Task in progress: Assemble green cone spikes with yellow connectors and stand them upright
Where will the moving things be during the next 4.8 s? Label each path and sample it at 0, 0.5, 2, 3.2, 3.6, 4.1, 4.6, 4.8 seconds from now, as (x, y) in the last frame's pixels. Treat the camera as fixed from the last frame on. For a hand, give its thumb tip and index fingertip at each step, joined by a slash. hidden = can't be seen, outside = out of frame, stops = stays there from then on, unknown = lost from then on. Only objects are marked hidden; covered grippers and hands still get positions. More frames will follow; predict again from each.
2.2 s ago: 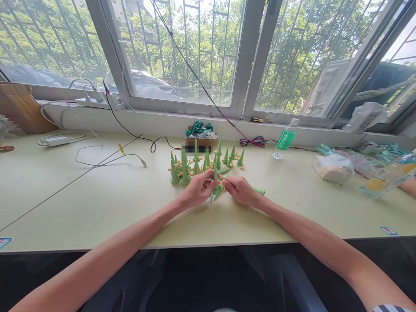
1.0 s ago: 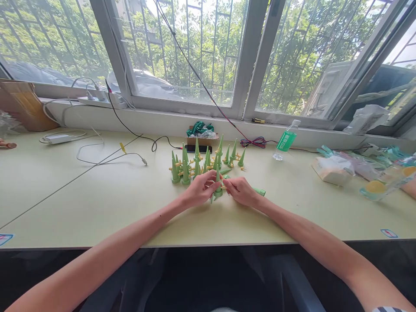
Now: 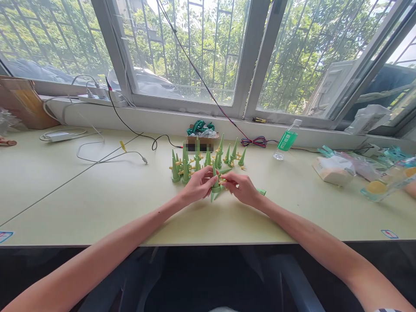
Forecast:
right hand: (223, 183)/(222, 183) (225, 182)/(228, 192) (226, 178)/(229, 190) (223, 181)/(222, 179) (223, 182)/(222, 182) (224, 183)/(228, 192) stops

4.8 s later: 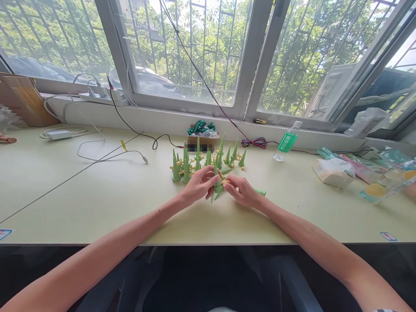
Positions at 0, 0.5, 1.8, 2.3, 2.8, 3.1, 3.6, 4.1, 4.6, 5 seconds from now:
left hand: (221, 176)/(220, 177) (223, 178)/(222, 180) (225, 181)/(222, 182) (223, 178)/(220, 181) (222, 184)/(222, 184) (223, 186)/(224, 187) (223, 178)/(219, 180) (224, 180)/(220, 182) (225, 186)/(220, 189) (224, 187)/(222, 190)
right hand: (225, 183)/(230, 190) (226, 185)/(232, 193) (226, 178)/(228, 185) (226, 183)/(231, 190) (225, 180)/(232, 193) (225, 179)/(233, 194) (225, 183)/(230, 191) (227, 181)/(234, 193) (226, 180)/(236, 196) (225, 180)/(236, 196)

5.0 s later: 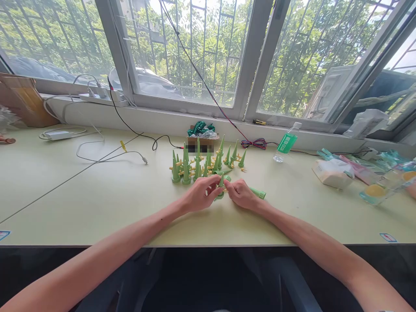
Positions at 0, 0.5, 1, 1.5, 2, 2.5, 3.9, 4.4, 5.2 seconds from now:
left hand: (223, 188)/(221, 191) (224, 187)/(218, 189) (224, 187)/(217, 189) (224, 188)/(222, 189) (224, 188)/(217, 190) (224, 188)/(217, 190) (224, 188)/(221, 191) (222, 177)/(218, 182) (222, 189)/(219, 192)
right hand: (224, 181)/(236, 197) (225, 180)/(236, 195) (225, 179)/(235, 195) (224, 179)/(233, 194) (224, 179)/(233, 194) (224, 179)/(232, 194) (224, 179)/(233, 192) (224, 183)/(227, 189) (221, 183)/(231, 193)

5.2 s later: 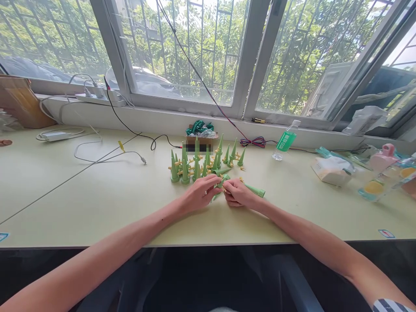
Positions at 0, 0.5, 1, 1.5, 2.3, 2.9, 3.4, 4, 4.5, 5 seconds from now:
green cone spike: (220, 183) (217, 181) (219, 183) (221, 183) (220, 187) (220, 187) (222, 190) stops
left hand: (221, 188)/(219, 191) (221, 179)/(217, 182) (224, 184)/(218, 187) (226, 185)/(218, 188) (223, 183)/(224, 185) (223, 184)/(226, 185) (228, 190)/(221, 192) (227, 196)/(219, 191) (218, 176)/(214, 186) (218, 178)/(212, 187)
right hand: (220, 182)/(231, 192) (224, 176)/(231, 191) (223, 179)/(232, 194) (223, 179)/(232, 196) (226, 189)/(234, 197) (223, 192)/(233, 199) (233, 170)/(236, 181) (235, 169)/(239, 176) (239, 171)/(240, 176) (236, 179)/(240, 182)

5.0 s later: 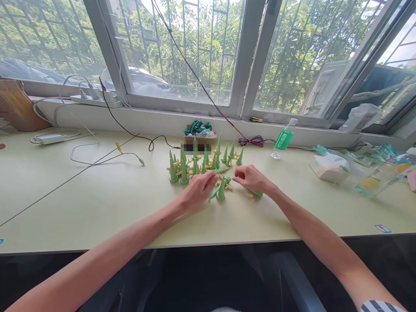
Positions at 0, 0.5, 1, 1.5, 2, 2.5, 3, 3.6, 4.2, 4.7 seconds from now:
green cone spike: (222, 191) (222, 191) (222, 191) (222, 188) (220, 187) (216, 180) (210, 171) stops
yellow connector: (250, 196) (250, 196) (241, 188) (232, 179) (228, 180) (222, 175) (226, 173) (226, 173) (224, 174) (222, 176)
left hand: (217, 177)/(211, 187) (218, 178)/(213, 187) (216, 175)/(214, 187) (226, 194)/(220, 189) (222, 189)/(219, 191) (222, 181)/(221, 183) (216, 176)/(216, 175) (215, 176)/(216, 177) stops
right hand: (235, 178)/(239, 182) (244, 191)/(250, 191) (239, 185)/(241, 189) (231, 173)/(233, 177) (228, 175)/(228, 180) (229, 174)/(223, 176) (230, 173)/(229, 173) (231, 172)/(227, 172) (231, 172)/(226, 172) (226, 177)/(222, 177)

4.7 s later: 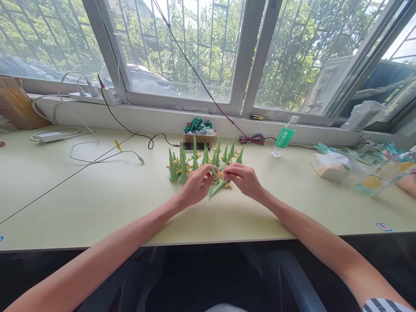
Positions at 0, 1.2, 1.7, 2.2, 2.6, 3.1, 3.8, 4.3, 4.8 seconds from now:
yellow connector: (222, 174) (216, 182) (216, 182) (217, 181) (217, 183) (217, 182) stops
left hand: (215, 175)/(218, 176) (215, 175)/(209, 181) (215, 175)/(210, 181) (216, 176)/(209, 182) (215, 176)/(211, 181) stops
right hand: (226, 175)/(222, 175) (214, 186)/(216, 190) (215, 184)/(216, 188) (218, 180)/(221, 192) (216, 186)/(226, 195) (216, 185)/(220, 188) (217, 183)/(220, 189) (217, 183)/(223, 192) (218, 183)/(225, 192)

